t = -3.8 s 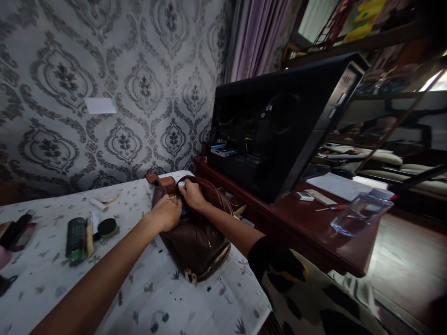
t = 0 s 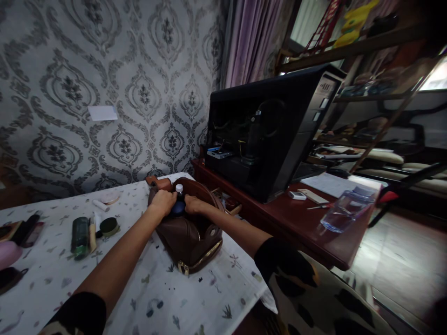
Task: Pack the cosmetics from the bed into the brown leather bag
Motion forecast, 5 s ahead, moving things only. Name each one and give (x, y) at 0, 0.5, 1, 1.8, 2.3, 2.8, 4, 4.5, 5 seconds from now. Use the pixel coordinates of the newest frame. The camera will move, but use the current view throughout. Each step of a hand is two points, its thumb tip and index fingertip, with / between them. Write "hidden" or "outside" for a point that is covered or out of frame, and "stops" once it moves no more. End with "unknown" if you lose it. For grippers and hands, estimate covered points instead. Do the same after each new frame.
brown leather bag: (189, 230) (188, 230) (189, 229) (189, 225) (192, 224) (185, 217) stops
left hand: (175, 206)/(174, 198) (172, 198)/(173, 197) (179, 188)/(178, 187) (176, 187)/(178, 185) (112, 226)/(114, 213) (90, 243)/(86, 229) (46, 261)/(56, 249) unknown

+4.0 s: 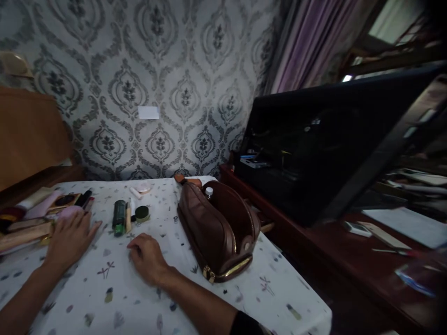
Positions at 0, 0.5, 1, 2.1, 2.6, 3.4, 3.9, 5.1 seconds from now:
round pink container: (70, 214) hidden hidden (97, 215) stops
long beige tube: (22, 237) (22, 237) (22, 237) (22, 237) outside outside outside outside

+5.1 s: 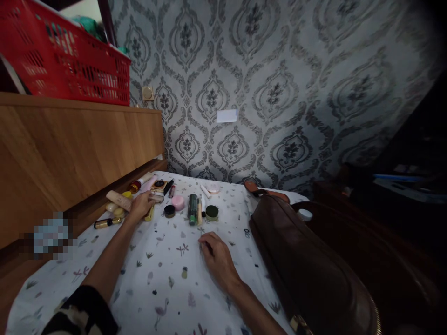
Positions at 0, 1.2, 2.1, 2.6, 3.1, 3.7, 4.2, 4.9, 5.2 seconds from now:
left hand: (153, 200)/(152, 196) (154, 195)/(152, 190) (153, 195)/(150, 183) (153, 195)/(150, 186) (154, 208)/(156, 204) (145, 204)/(147, 201) (152, 191)/(150, 191) (153, 199)/(151, 197) (147, 204)/(152, 197)

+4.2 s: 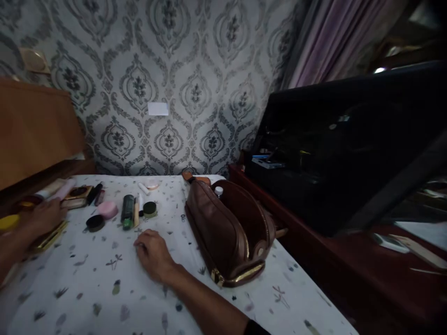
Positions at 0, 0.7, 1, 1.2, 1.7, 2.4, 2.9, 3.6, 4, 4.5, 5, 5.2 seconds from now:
foundation bottle with black cap: (73, 203) (75, 207) (75, 209) (75, 208) (82, 212) (80, 220) (75, 227) (79, 237) (93, 245) (115, 250) (125, 259) (124, 265)
left hand: (65, 204)/(62, 205) (67, 214)/(64, 212) (56, 224)/(66, 211) (52, 223)/(63, 211) (78, 223)/(80, 217) (65, 233)/(73, 224) (74, 235)/(71, 230) (73, 229)/(88, 211) (85, 228)/(80, 231) (105, 238)/(102, 246) (120, 249)/(127, 235) (117, 268)/(126, 241)
right hand: (141, 248)/(132, 247) (142, 244)/(132, 247) (142, 244)/(133, 248) (142, 244)/(132, 247) (142, 244)/(132, 248) (142, 245)/(133, 248) (141, 245)/(132, 248) (140, 245)/(132, 248) (140, 245)/(132, 248) (138, 242)/(132, 239) (135, 238)/(134, 250) (135, 237)/(134, 252)

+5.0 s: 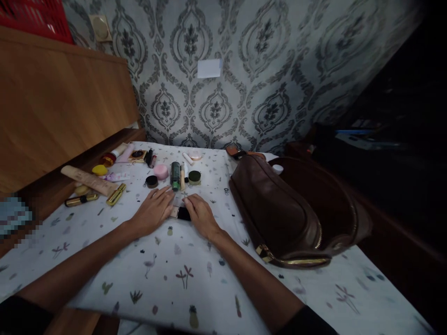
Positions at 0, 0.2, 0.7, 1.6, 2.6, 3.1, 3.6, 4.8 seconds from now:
foundation bottle with black cap: (178, 213) (178, 217) (184, 223) (207, 216) (208, 216) (205, 216) stops
left hand: (172, 204)/(177, 195) (171, 218)/(177, 200) (173, 226)/(175, 222) (205, 224)/(197, 221) (207, 226)/(200, 221) (206, 225)/(199, 221) (205, 222)/(200, 221) (204, 225)/(199, 218)
right hand: (185, 198)/(184, 208) (185, 198)/(183, 210) (192, 208)/(186, 216) (232, 191)/(218, 200) (230, 193)/(217, 201) (219, 196)/(206, 205) (211, 201)/(205, 207) (202, 206)/(206, 201)

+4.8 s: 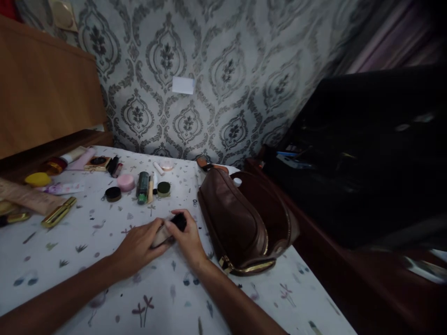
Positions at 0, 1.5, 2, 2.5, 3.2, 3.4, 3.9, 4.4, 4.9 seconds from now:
brown leather bag: (244, 221) (255, 230) (254, 228) (254, 228) (253, 227) (253, 225) (250, 222) (246, 235) (245, 234)
foundation bottle with black cap: (168, 230) hidden hidden hidden (170, 242) (186, 239) (230, 223) (241, 201) (253, 194)
left hand: (169, 241)/(164, 233) (248, 216)/(243, 210) (245, 213)/(231, 217) (237, 214)/(226, 219) (235, 212)/(225, 219) (235, 212)/(226, 219) (220, 213)/(226, 215) (228, 212)/(231, 212) (233, 210)/(228, 216)

